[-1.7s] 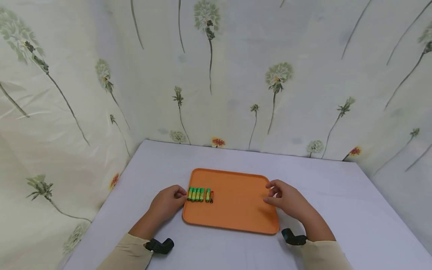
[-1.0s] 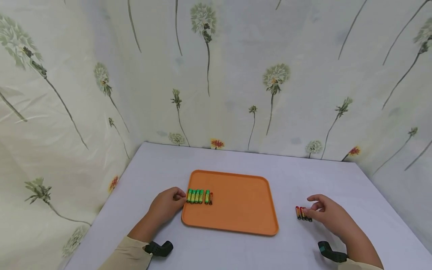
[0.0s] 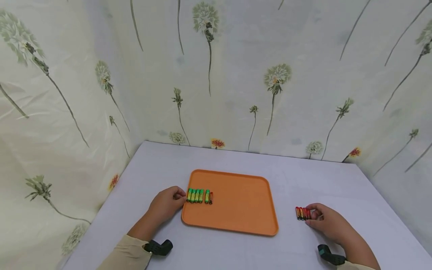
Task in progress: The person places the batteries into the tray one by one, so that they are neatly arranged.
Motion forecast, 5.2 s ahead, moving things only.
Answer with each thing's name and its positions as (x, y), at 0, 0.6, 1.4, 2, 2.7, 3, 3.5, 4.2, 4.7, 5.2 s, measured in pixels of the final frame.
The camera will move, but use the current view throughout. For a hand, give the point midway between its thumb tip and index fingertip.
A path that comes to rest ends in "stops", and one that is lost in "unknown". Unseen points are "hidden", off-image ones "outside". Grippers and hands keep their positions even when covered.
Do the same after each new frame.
red battery: (308, 214) (309, 213) (308, 206) (279, 191) (246, 190) (234, 191) (223, 194) (213, 198) stops
right hand: (310, 211) (311, 211) (309, 204) (281, 191) (251, 190) (240, 190) (229, 194) (220, 198) (218, 197) (217, 197)

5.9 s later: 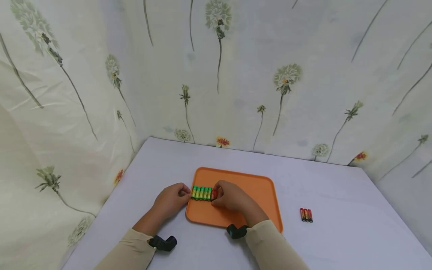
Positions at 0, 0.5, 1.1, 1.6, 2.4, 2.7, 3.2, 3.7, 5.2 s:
right hand: (221, 195) (221, 195) (221, 195) (221, 194) (226, 195) (234, 194) (269, 192) (307, 202) (314, 215)

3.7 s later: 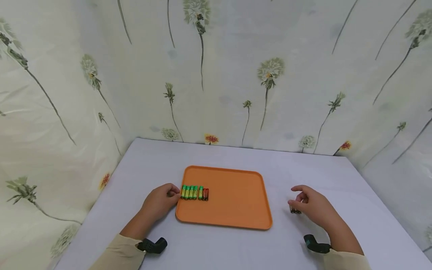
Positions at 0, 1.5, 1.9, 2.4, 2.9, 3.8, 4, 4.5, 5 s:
red battery: (298, 207) (298, 207) (298, 208) (299, 207) (297, 202) (273, 189) (265, 186) (250, 185) (235, 184)
right hand: (294, 194) (302, 206) (302, 206) (303, 206) (300, 201) (278, 188) (271, 185) (257, 184) (242, 184)

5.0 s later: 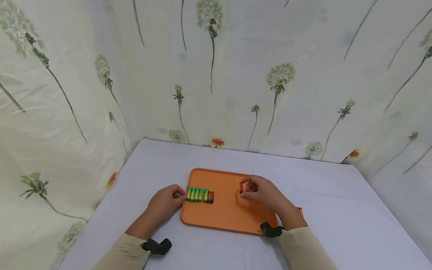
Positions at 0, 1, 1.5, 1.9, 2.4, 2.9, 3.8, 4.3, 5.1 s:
red battery: (241, 187) (220, 195) (216, 196) stops
right hand: (248, 188) (228, 196) (223, 196) (221, 196) (221, 196) (221, 197) (257, 189) (275, 193) (302, 205)

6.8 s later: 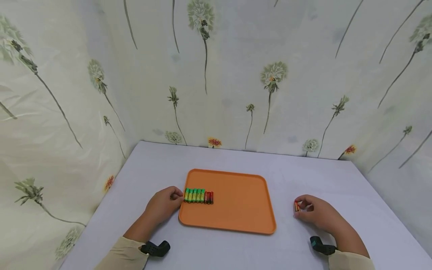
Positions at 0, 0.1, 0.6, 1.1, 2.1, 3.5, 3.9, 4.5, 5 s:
red battery: (297, 206) (297, 205) (290, 194) (271, 187) (226, 188) (214, 197) stops
right hand: (299, 205) (300, 203) (293, 195) (276, 188) (232, 188) (221, 196) (220, 196) (223, 196) (238, 192)

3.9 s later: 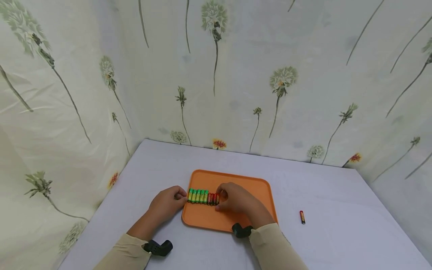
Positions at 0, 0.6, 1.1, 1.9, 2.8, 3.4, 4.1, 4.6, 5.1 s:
red battery: (302, 217) (302, 217) (302, 217) (302, 217) (302, 217) (303, 215) (303, 213) (301, 210) (296, 205)
right hand: (224, 199) (227, 198) (242, 194) (278, 196) (297, 208) (302, 214) (302, 212) (301, 208) (297, 203)

